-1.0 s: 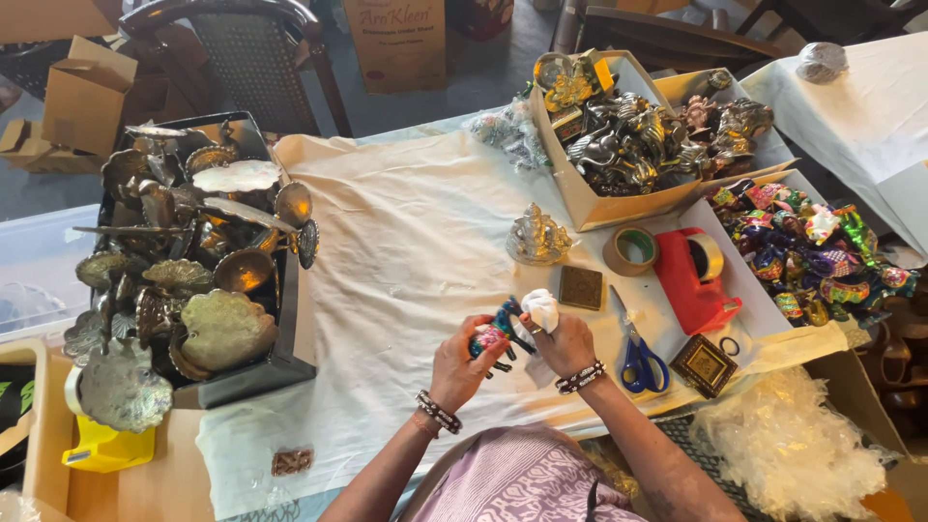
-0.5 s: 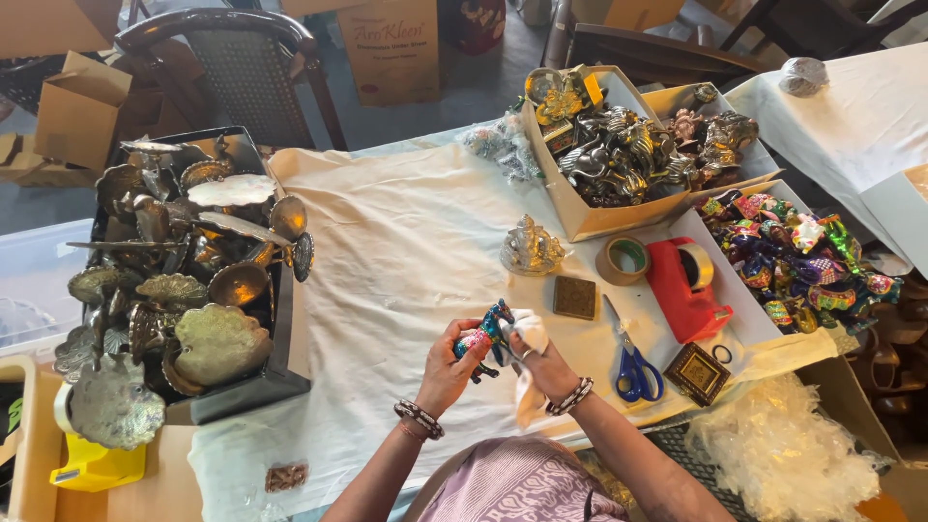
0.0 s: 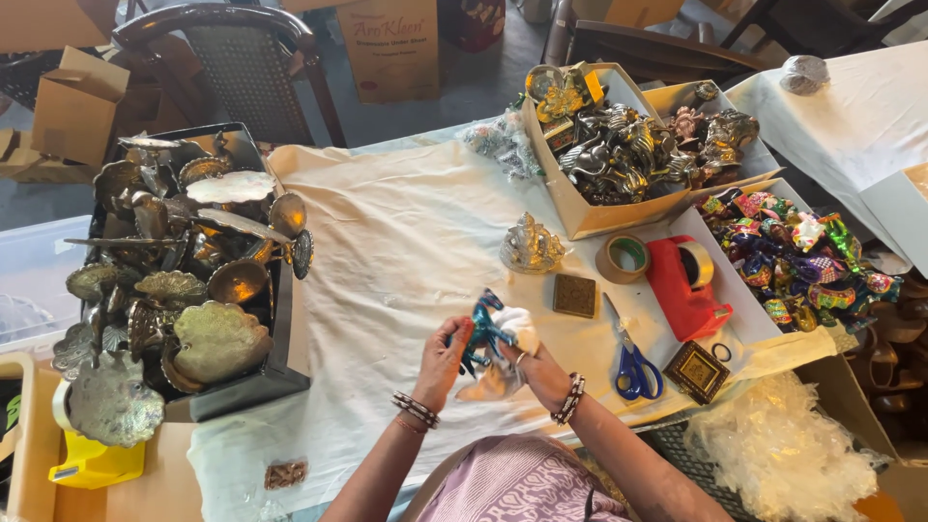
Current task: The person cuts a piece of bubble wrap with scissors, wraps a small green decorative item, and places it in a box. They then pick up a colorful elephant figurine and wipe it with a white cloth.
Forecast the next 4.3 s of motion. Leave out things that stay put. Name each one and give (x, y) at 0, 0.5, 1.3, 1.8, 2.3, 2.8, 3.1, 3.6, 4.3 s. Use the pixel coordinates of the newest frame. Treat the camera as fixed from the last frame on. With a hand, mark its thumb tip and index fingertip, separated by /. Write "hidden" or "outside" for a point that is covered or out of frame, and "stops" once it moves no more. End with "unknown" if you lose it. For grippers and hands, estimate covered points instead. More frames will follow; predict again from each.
small blue painted animal figurine: (483, 334) (485, 343) (471, 327) (458, 327) (451, 324) (456, 313) (449, 314) stops
white wiping cloth: (513, 334) (518, 344) (494, 354) (494, 359) (502, 348) (532, 329) stops
left hand: (467, 325)/(477, 322) (484, 342)/(488, 335) (482, 330)/(490, 329) (450, 310)/(463, 311) (470, 322)/(443, 313) (463, 327)/(449, 306) (451, 330)/(439, 309) (450, 331)/(436, 310) (411, 330)/(409, 327)
right hand: (508, 339)/(496, 329) (501, 356)/(497, 351) (500, 373)/(494, 345) (487, 374)/(485, 364) (509, 365)/(508, 350) (537, 362)/(541, 337) stops

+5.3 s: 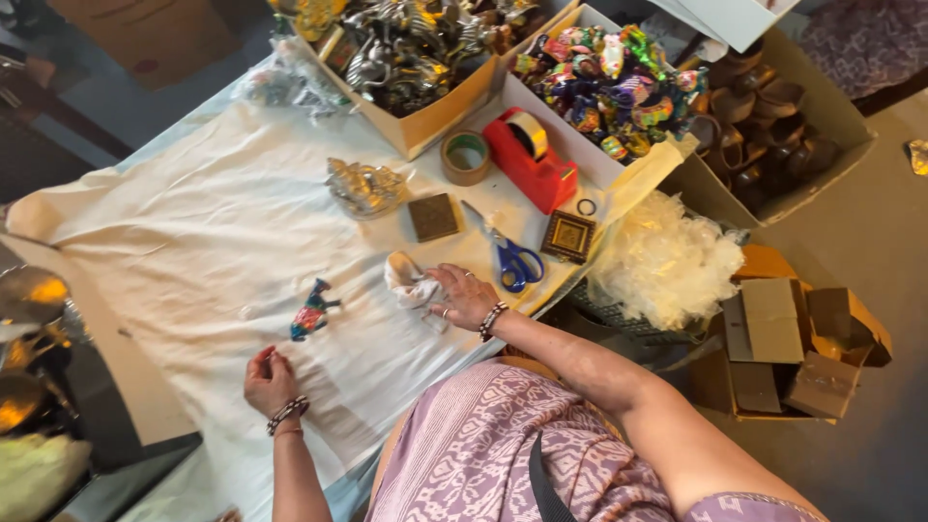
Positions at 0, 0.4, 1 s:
left hand: (273, 351)/(273, 346) (257, 361)/(242, 360) (285, 312)/(275, 304)
right hand: (437, 305)/(435, 269) (613, 231)/(620, 225) (712, 195)/(709, 196)

